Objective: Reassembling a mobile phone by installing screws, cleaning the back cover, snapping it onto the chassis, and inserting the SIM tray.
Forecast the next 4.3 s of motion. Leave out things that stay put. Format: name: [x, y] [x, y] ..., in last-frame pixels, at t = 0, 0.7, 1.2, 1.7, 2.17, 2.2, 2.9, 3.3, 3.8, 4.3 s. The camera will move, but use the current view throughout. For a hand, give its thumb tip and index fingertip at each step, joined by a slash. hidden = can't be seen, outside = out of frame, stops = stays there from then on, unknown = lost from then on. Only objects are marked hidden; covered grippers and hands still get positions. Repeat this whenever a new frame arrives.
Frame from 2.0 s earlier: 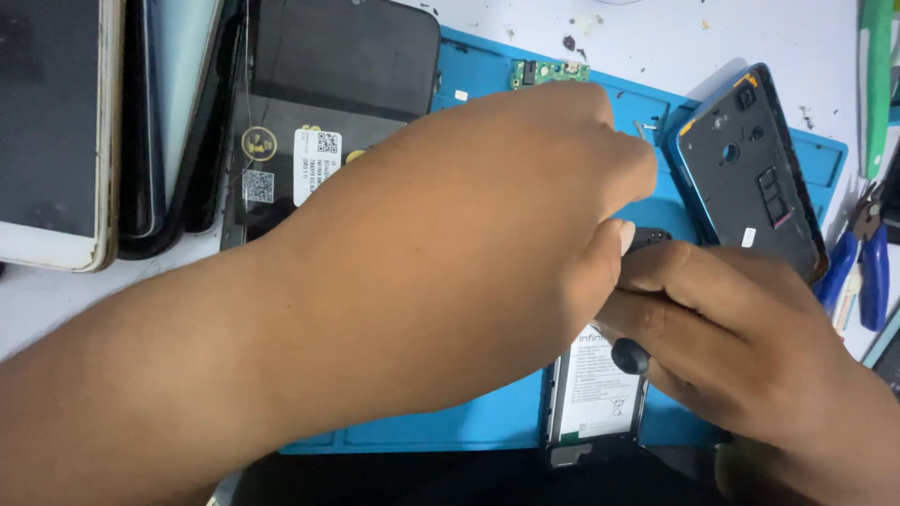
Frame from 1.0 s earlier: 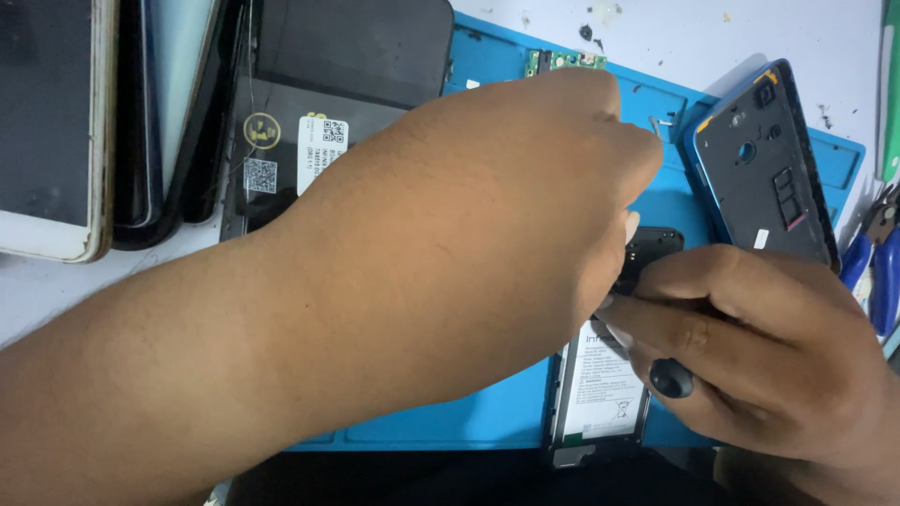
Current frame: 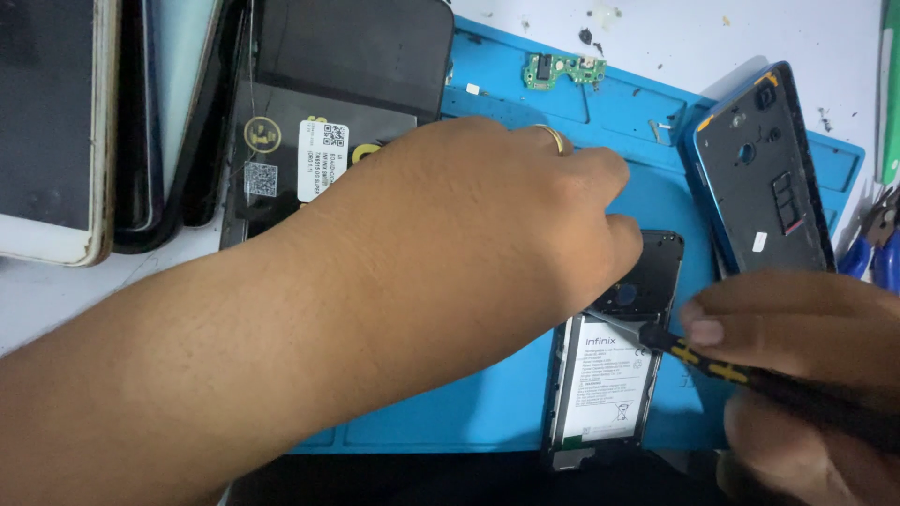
black and yellow screwdriver: [745, 378] [803, 436] [838, 445] [819, 450] [829, 302] [829, 295] [837, 193] [886, 174] [874, 250] [769, 285]
blue phone back cover: [762, 180] [762, 180] [762, 180] [762, 180] [762, 180] [762, 180] [742, 206] [770, 181] [714, 213] [702, 197]
SIM tray: [787, 202] [787, 202] [787, 202] [787, 202] [787, 202] [787, 202] [787, 202] [790, 199] [702, 264] hidden
left hand: [524, 221]/[528, 271] [511, 258]/[534, 263] [559, 260]/[555, 248] [565, 258]/[557, 258] [562, 249]/[563, 249] [562, 249]/[566, 250] [570, 249]/[570, 245] [626, 249]/[644, 183] [653, 180]/[654, 190] [646, 175]/[659, 172]
right hand: [739, 372]/[702, 350] [804, 467]/[719, 352] outside/[754, 372] [758, 430]/[724, 344] [822, 347]/[847, 285] [854, 303]/[886, 237] [815, 210]/[837, 234] [868, 192]/[888, 196] [793, 226]/[819, 193] [764, 273]/[753, 250]

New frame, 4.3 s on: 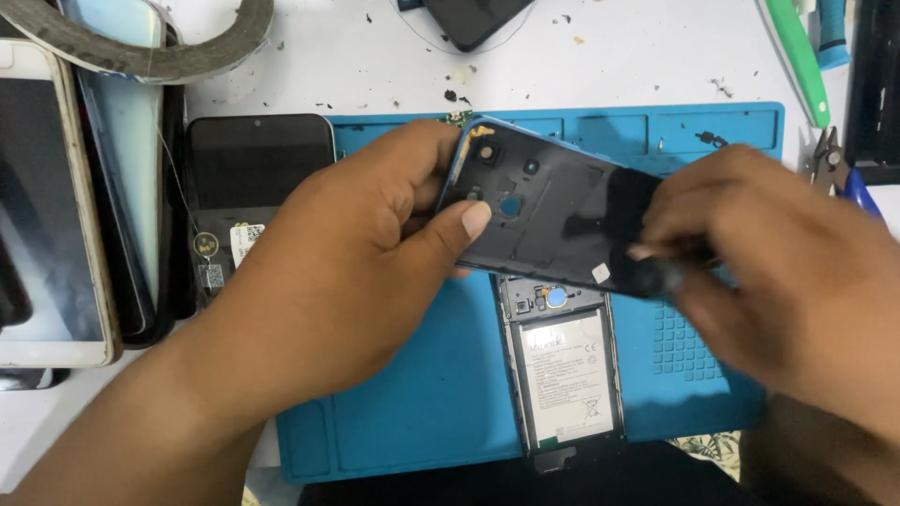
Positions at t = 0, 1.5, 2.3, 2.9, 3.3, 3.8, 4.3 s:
black and yellow screwdriver: [675, 267] [746, 239] [699, 179] [790, 136] [814, 146] [786, 162] [757, 200]
blue phone back cover: [562, 208] [421, 73] [534, 86] [684, 63] [693, 77] [689, 97] [658, 85]
left hand: [477, 210]/[502, 201] [320, 84]/[320, 42] [417, 131]/[416, 51] [395, 224]/[456, 218] [452, 136]/[508, 178] [503, 107]/[507, 147] [417, 193]/[440, 188]
right hand: [671, 256]/[650, 238] [737, 259]/[724, 223] [654, 154]/[671, 122] [740, 147]/[753, 123] [745, 142]/[776, 93] [728, 163]/[750, 112] [687, 196]/[716, 134]

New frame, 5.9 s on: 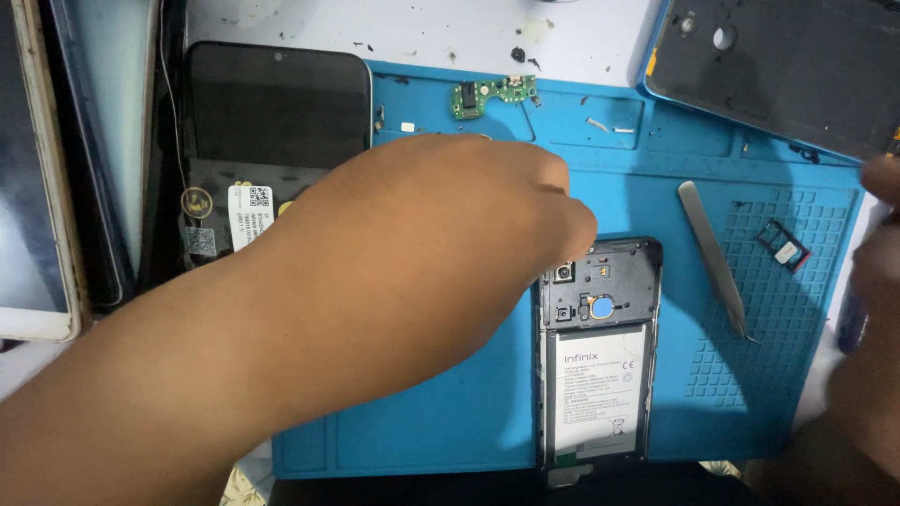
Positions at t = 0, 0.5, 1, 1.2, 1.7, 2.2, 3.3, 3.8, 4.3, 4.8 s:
black and yellow screwdriver: [811, 296] [773, 342] [770, 336] [761, 345] [756, 324] [762, 318] [726, 315] [728, 313] [693, 324] outside
small green circuit board: [494, 94] [494, 94] [494, 94] [494, 94] [494, 94] [494, 94] [494, 94] [486, 48] stops
left hand: [399, 244]/[486, 288] [438, 129]/[468, 144] [384, 123]/[425, 137] [363, 120]/[411, 131] [308, 135]/[368, 145] [318, 146]/[401, 137] [316, 143]/[376, 155] [420, 134]/[417, 168] [427, 209]/[478, 196] [488, 261]/[556, 247]

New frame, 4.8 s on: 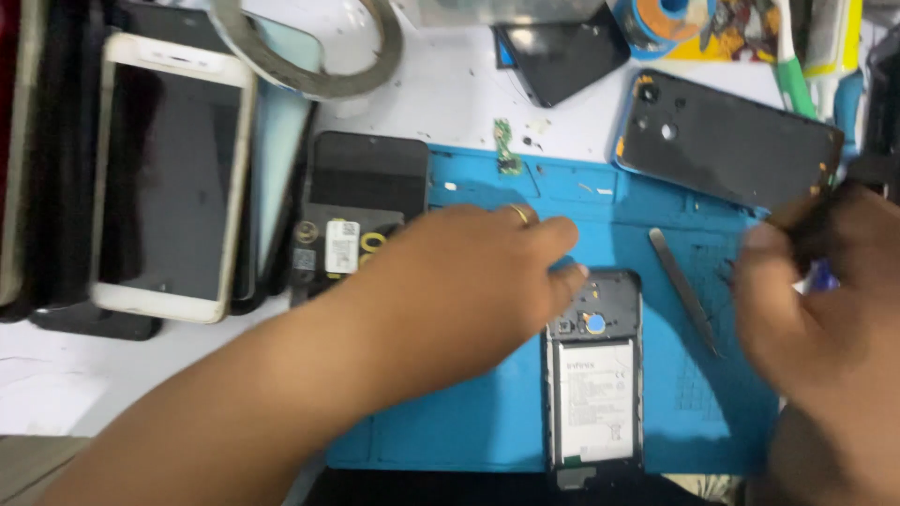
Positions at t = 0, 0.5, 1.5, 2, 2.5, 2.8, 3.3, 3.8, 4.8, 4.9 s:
black and yellow screwdriver: [816, 225] [721, 261] [675, 245] stops
open phone chassis with battery: [593, 375] [595, 372] [568, 353] [564, 356] [564, 358] [568, 350] [563, 350] [568, 345] [563, 320] [563, 320]
left hand: [508, 285]/[557, 277] [524, 372]/[583, 303] [537, 435]/[603, 313] [520, 425]/[603, 308] [522, 421]/[600, 306] [516, 415]/[601, 298] [516, 414]/[598, 295] [540, 407]/[594, 288] outside outside
right hand: [758, 234]/[784, 226] [703, 241]/[707, 167] unknown

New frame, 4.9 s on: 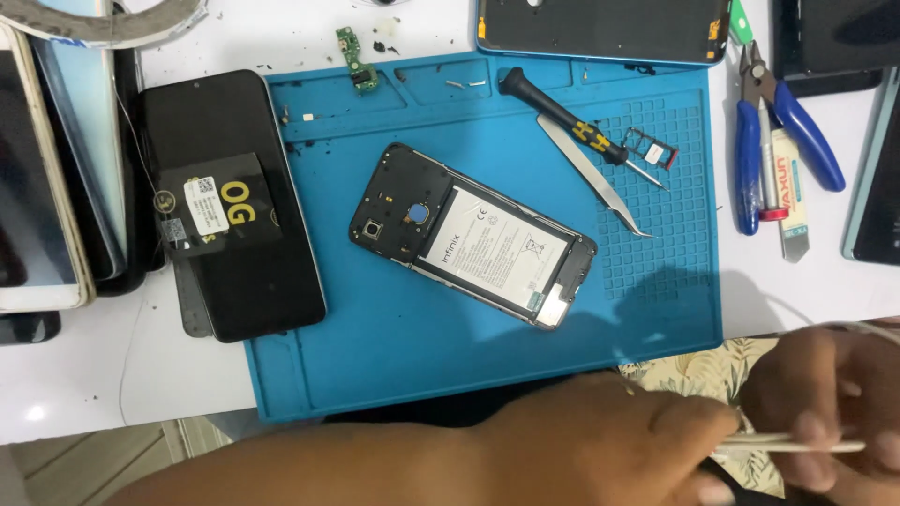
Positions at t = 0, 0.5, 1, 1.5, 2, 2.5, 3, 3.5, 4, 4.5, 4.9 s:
black and yellow screwdriver: [577, 126] [577, 126] [577, 126] [577, 126] [558, 133] [519, 164] stops
open phone chassis with battery: [472, 236] [472, 236] [472, 236] [472, 236] [472, 236] [472, 236] [472, 236] [462, 240] [486, 263] [507, 263] [507, 263]
SIM tray: [650, 149] [650, 149] [650, 149] [650, 149] [639, 141] [628, 145] [616, 150] [604, 156] stops
white charging cable: [773, 443] [668, 379] [562, 361] [616, 333] [645, 201] [641, 121] [614, 110] [611, 205] [577, 205] [514, 280] [494, 297]
curved metal tweezers: [592, 177] [592, 177] [592, 177] [592, 177] [554, 170] [532, 197] stops
left hand: [713, 505]/[698, 441] [520, 406]/[542, 389] [563, 378]/[591, 347] [545, 481]/[546, 431] [423, 498]/[440, 439] [461, 477]/[451, 448] [360, 317]/[355, 273] [436, 310]/[383, 171] [475, 325]/[397, 214] [413, 335]/[378, 289] [388, 323]/[376, 337]
right hand: [896, 470]/[852, 446] [845, 350]/[736, 326] [638, 395]/[618, 347] [651, 352]/[605, 327] [615, 220]/[600, 179] [617, 132]/[615, 100] [612, 125]/[623, 101] [593, 224]/[586, 232] [553, 222]/[553, 231] [511, 297]/[492, 278] [498, 304]/[475, 287]

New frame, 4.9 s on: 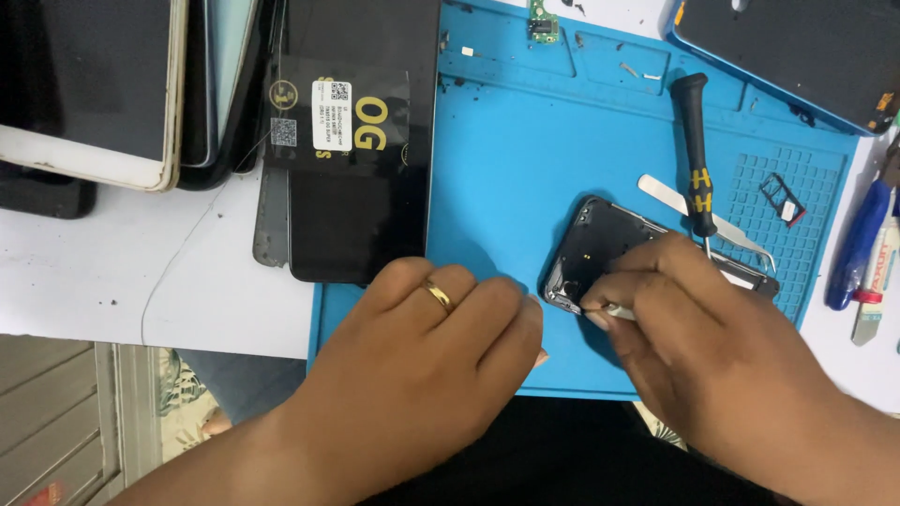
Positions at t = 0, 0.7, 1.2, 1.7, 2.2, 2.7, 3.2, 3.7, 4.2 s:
black and yellow screwdriver: [699, 179] [699, 179] [699, 179] [736, 166] [780, 412] outside [793, 497] [758, 362] [746, 364]
white charging cable: [619, 311] [719, 288] [804, 268] [785, 185] [737, 261] [683, 346] [624, 441] [544, 409] [536, 362]
left hand: [542, 314]/[513, 325] [522, 312]/[520, 315] [538, 320]/[523, 317] [551, 338]/[517, 322] [615, 463]/[584, 391] [642, 475]/[643, 432] [570, 459]/[582, 426] [537, 405]/[530, 402] [559, 375]/[502, 389]
right hand: [619, 318]/[600, 294] [585, 344]/[572, 308] [736, 265]/[729, 211] [726, 193]/[738, 120] [746, 414]/[787, 380] outside outside/[855, 482] [686, 359]/[683, 312] [678, 361]/[671, 308]

